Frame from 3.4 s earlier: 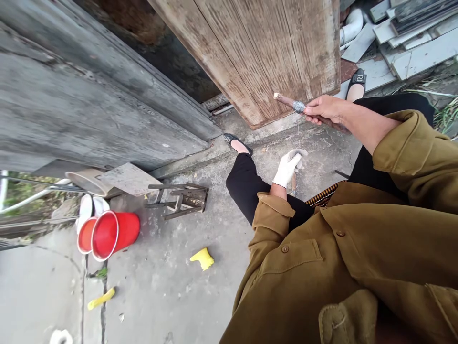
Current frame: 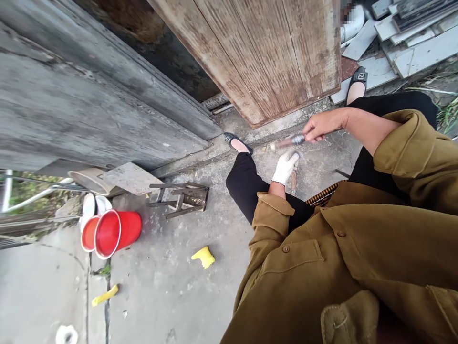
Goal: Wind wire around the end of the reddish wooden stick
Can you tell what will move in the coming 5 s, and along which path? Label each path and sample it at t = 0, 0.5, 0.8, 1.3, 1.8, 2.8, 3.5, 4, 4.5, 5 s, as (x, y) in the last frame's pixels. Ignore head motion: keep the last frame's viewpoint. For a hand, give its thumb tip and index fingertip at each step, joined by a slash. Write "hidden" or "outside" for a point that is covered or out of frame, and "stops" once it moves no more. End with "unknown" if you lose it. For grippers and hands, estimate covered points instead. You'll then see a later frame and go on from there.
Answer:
reddish wooden stick: (306, 138) (323, 155) (307, 129) (326, 148) (309, 121) (314, 120) (311, 128) (308, 132) (324, 156) (310, 115)
right hand: (306, 144)/(313, 144) (324, 160)/(328, 160) (306, 138)/(312, 140) (326, 154)/(330, 152) (302, 127)/(309, 131) (310, 128)/(316, 127) (311, 133)/(316, 134) (306, 141)/(310, 143) (325, 165)/(327, 161) (306, 121)/(312, 123)

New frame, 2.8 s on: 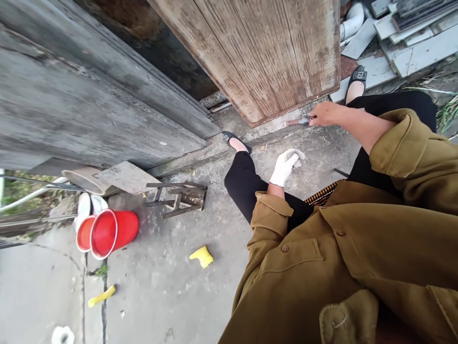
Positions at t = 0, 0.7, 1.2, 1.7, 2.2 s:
reddish wooden stick: (313, 119) (311, 127) (307, 131) (323, 155) (309, 114)
right hand: (309, 127)/(315, 126) (310, 132)/(315, 133) (305, 140)/(309, 142) (324, 165)/(326, 160) (305, 120)/(311, 122)

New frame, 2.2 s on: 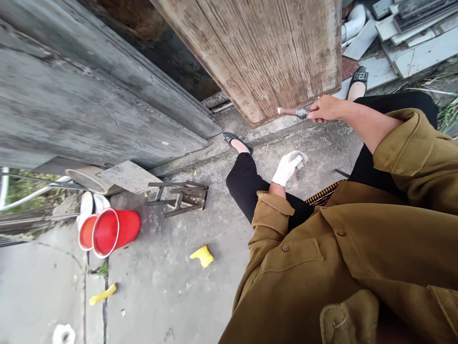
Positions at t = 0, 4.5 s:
reddish wooden stick: (311, 115) (322, 157)
right hand: (306, 120)/(312, 123) (325, 164)/(327, 160)

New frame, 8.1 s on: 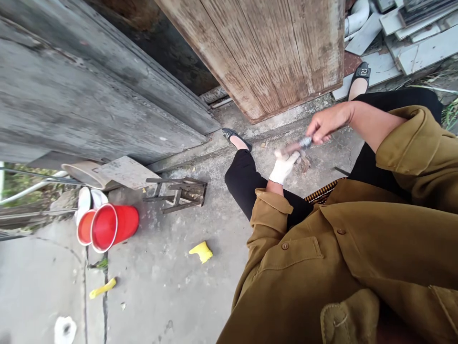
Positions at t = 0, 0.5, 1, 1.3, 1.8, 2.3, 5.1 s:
reddish wooden stick: (313, 139) (325, 155) (312, 122) (316, 166) (319, 162) (331, 173) (325, 154)
bundle of thin gray wire: hidden (302, 157) (299, 162) (297, 165) (302, 169) (299, 170) (302, 167)
right hand: (311, 147)/(315, 147) (325, 159)/(328, 158) (310, 130)/(315, 131) (317, 175)/(321, 169) (318, 168)/(323, 162) (333, 180)/(335, 172) (325, 162)/(328, 158)

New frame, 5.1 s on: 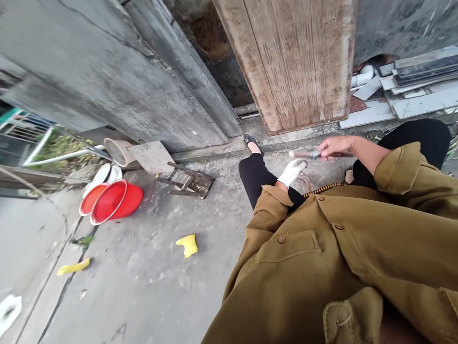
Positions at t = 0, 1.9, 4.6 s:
reddish wooden stick: (322, 154) (324, 134) (328, 168)
right hand: (321, 159)/(324, 159) (316, 138)/(321, 143) (329, 174)/(332, 171)

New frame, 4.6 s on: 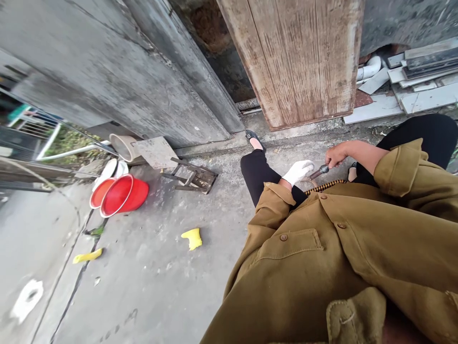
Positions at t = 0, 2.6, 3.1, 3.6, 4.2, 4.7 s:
reddish wooden stick: (330, 165) (331, 169) (329, 157) (327, 148) (333, 168) (329, 131)
right hand: (331, 171)/(334, 168) (331, 174)/(336, 169) (328, 162)/(332, 161) (321, 151)/(328, 153) (333, 174)/(338, 168) (319, 136)/(325, 139)

